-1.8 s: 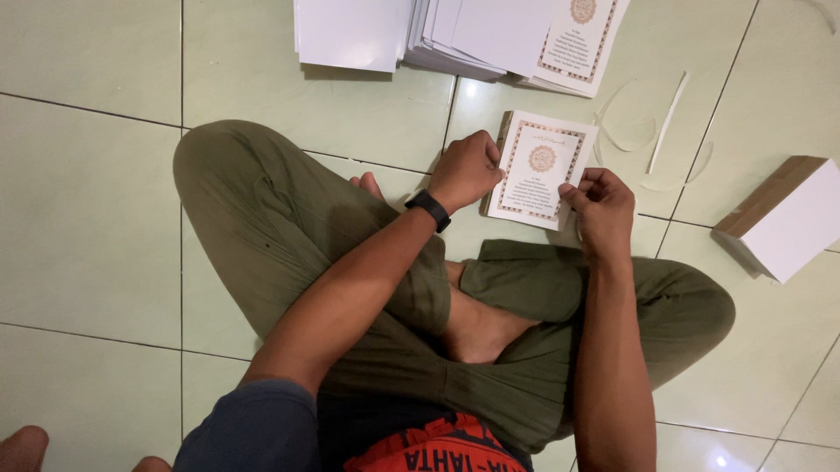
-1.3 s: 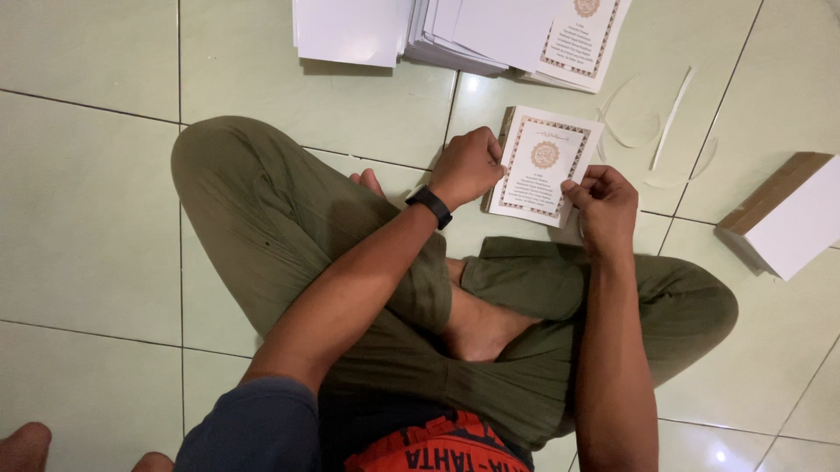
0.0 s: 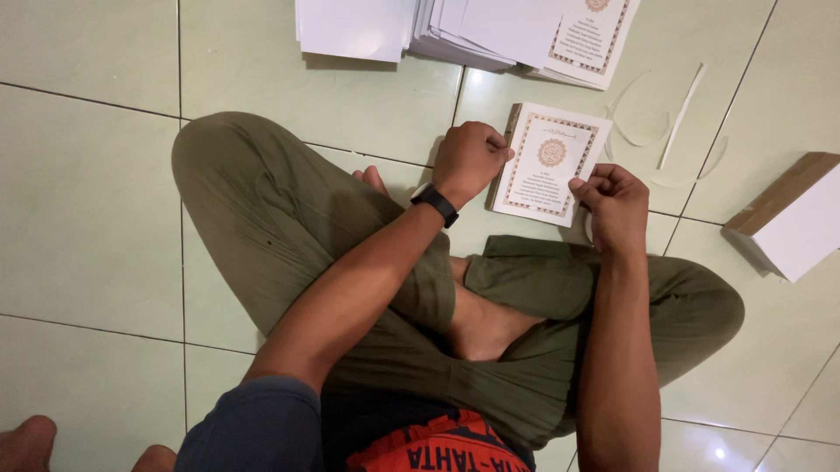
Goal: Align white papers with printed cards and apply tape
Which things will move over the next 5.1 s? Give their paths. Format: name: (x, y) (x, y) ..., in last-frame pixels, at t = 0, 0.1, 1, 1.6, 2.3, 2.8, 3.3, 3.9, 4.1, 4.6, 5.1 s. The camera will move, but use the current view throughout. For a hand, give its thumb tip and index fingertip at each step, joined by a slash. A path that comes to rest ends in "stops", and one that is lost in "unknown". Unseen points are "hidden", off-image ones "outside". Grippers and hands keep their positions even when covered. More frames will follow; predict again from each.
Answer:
left hand: (506, 150)/(506, 146) (506, 151)/(507, 147) (507, 152)/(506, 147) (506, 151)/(509, 109) (505, 159)/(520, 117) (499, 197)/(518, 119) (500, 199)/(519, 123) (498, 196)/(520, 159) (497, 208)/(512, 163) (495, 209)/(493, 139) (507, 184)/(497, 161)
right hand: (573, 180)/(585, 175) (573, 180)/(584, 175) (571, 180)/(583, 172) (571, 181)/(583, 173) (569, 183)/(583, 172) (571, 182)/(586, 173) (570, 185)/(586, 176) (571, 200)/(580, 192) (575, 205)/(576, 194) (564, 205)/(582, 189) (556, 198)/(573, 187)

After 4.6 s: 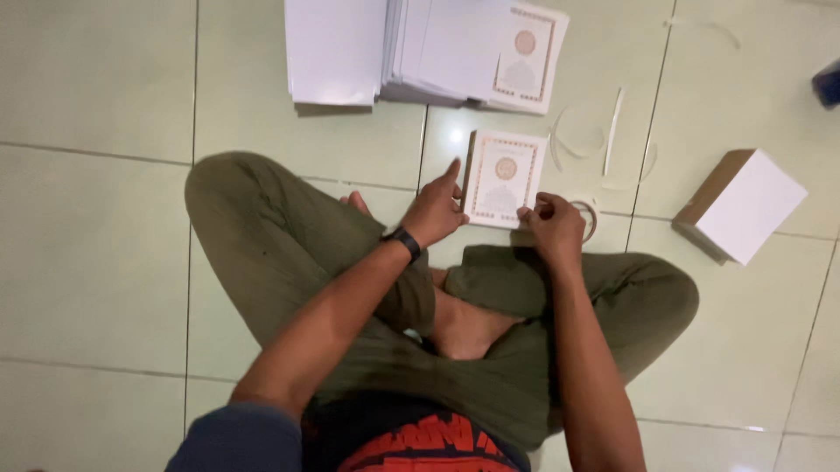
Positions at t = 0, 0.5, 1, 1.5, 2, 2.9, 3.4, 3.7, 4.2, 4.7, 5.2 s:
printed booklet with ornate border: (504, 180) (500, 182) (500, 181) (500, 179) (498, 181) (505, 186) (497, 193) (491, 196) (504, 194) (510, 191) (495, 188)
left hand: (465, 220)/(457, 161) (472, 197)/(463, 180) (464, 185)/(459, 176) (474, 181)/(458, 177) (473, 179)/(464, 159) (466, 182)/(461, 158) (461, 172)/(459, 153) (458, 161)/(456, 149) (466, 188)/(466, 175) (475, 216)/(473, 188) (467, 216)/(460, 185)
right hand: (525, 212)/(540, 198) (519, 209)/(533, 199) (521, 205)/(534, 199) (520, 197)/(529, 194) (522, 195)/(535, 168) (530, 209)/(549, 183) (527, 208)/(541, 186) (522, 209)/(535, 187) (537, 202)/(539, 190) (539, 196)/(540, 189) (626, 183)/(651, 169)

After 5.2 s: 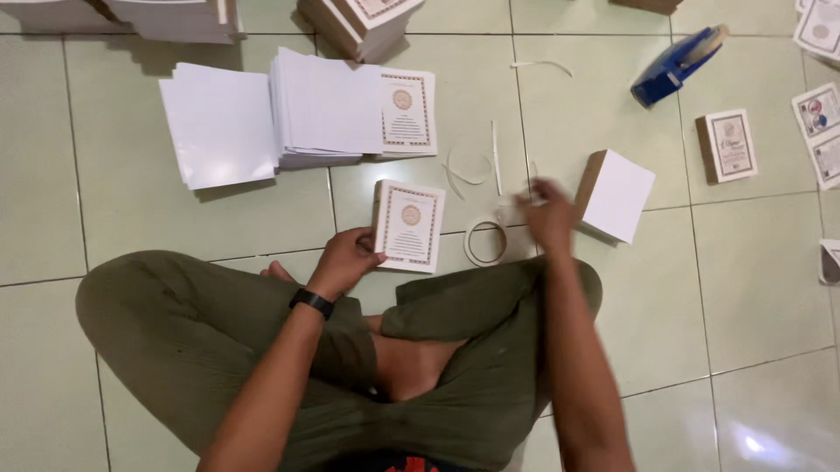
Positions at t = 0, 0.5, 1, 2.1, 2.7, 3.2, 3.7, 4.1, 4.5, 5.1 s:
printed booklet with ornate border: (408, 227) (403, 230) (415, 225) (413, 201) stops
roll of white tape: (487, 241) (487, 241) (489, 216) (418, 244) (403, 251) (459, 239) (481, 247) stops
left hand: (389, 258)/(377, 231) (358, 237)/(364, 233) (388, 262)/(381, 243) (386, 229)/(393, 219) (391, 253)/(393, 244) (371, 229)/(377, 227) (367, 233)/(372, 234) stops
right hand: (517, 197)/(534, 181) (510, 224)/(521, 218) (511, 216)/(515, 208) (425, 245)/(418, 234) (410, 258)/(400, 240) (443, 236)/(441, 230) (462, 237)/(460, 236) (455, 232)/(458, 231) stops

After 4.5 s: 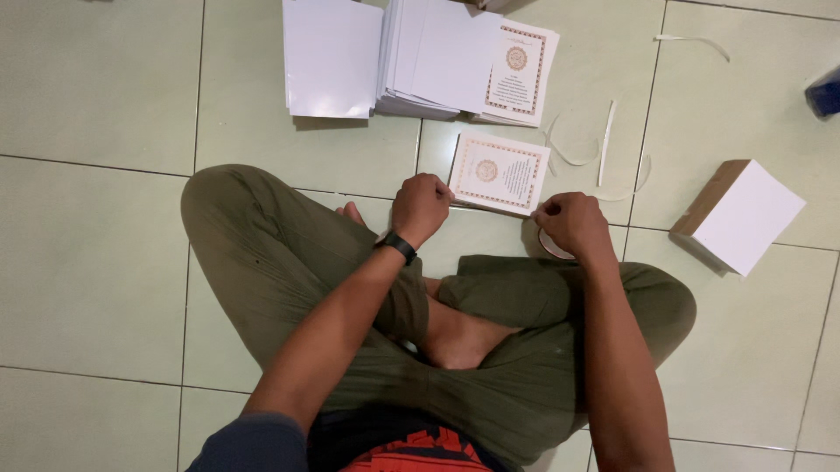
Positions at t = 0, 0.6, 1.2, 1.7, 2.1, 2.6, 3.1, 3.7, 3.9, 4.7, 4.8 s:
left hand: (446, 194)/(446, 194) (445, 192)/(447, 198) (447, 195)/(446, 197) (445, 195)/(444, 199) (445, 195)/(444, 199) (445, 198)/(445, 198) (442, 204)/(431, 181) (450, 194)/(436, 179) (431, 177)/(432, 170) (504, 226)/(514, 213) (505, 226)/(514, 214)

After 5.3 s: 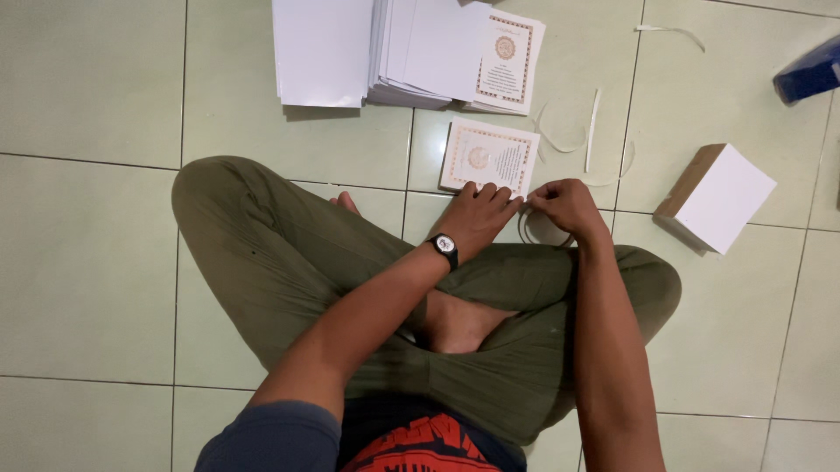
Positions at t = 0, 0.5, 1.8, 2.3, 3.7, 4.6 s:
printed booklet with ornate border: (490, 159) (488, 158) (491, 159) (490, 162) (490, 159) (503, 170)
roll of white tape: (545, 226) (543, 225) (592, 147) stops
left hand: (501, 210)/(514, 199) (503, 207)/(513, 198) (469, 186)/(420, 155) (459, 186)/(431, 167) (460, 184)/(441, 157) (435, 178)/(436, 168)
right hand: (529, 200)/(533, 204) (528, 198)/(531, 200) (516, 190)/(558, 174) (506, 192)/(540, 187) (505, 191)/(535, 186) (545, 190)/(573, 183)

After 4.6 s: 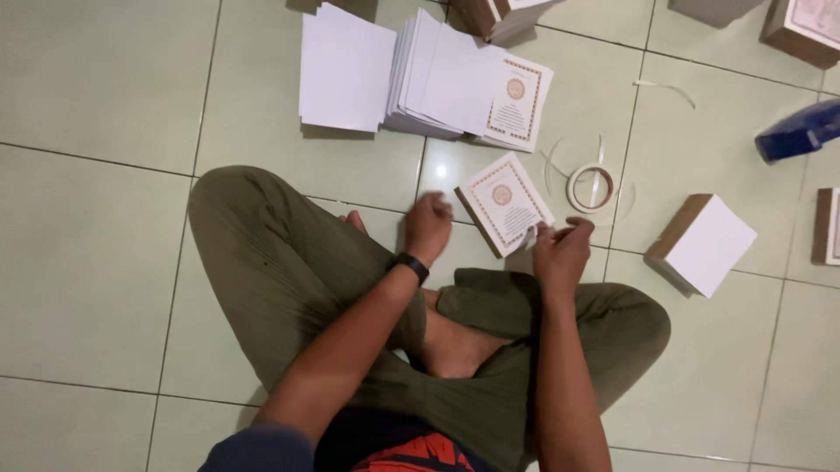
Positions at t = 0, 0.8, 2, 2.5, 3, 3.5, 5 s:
printed booklet with ornate border: (505, 203) (492, 210) (489, 201) (489, 203) (489, 205) (486, 205) (485, 213)
white tape backing strip: hidden hidden hidden hidden (500, 208) (589, 185) (578, 183)
left hand: (441, 206)/(442, 196) (457, 207)/(461, 185) (477, 217)/(467, 189) (477, 218)/(467, 190) (469, 210)/(462, 188) (463, 226)/(456, 184) (458, 224)/(454, 192)
right hand: (545, 226)/(572, 221) (507, 227)/(517, 223) (469, 249)/(469, 247) (471, 249)/(470, 248) (533, 222)/(531, 220) (611, 225)/(602, 224) (469, 134)/(462, 90)

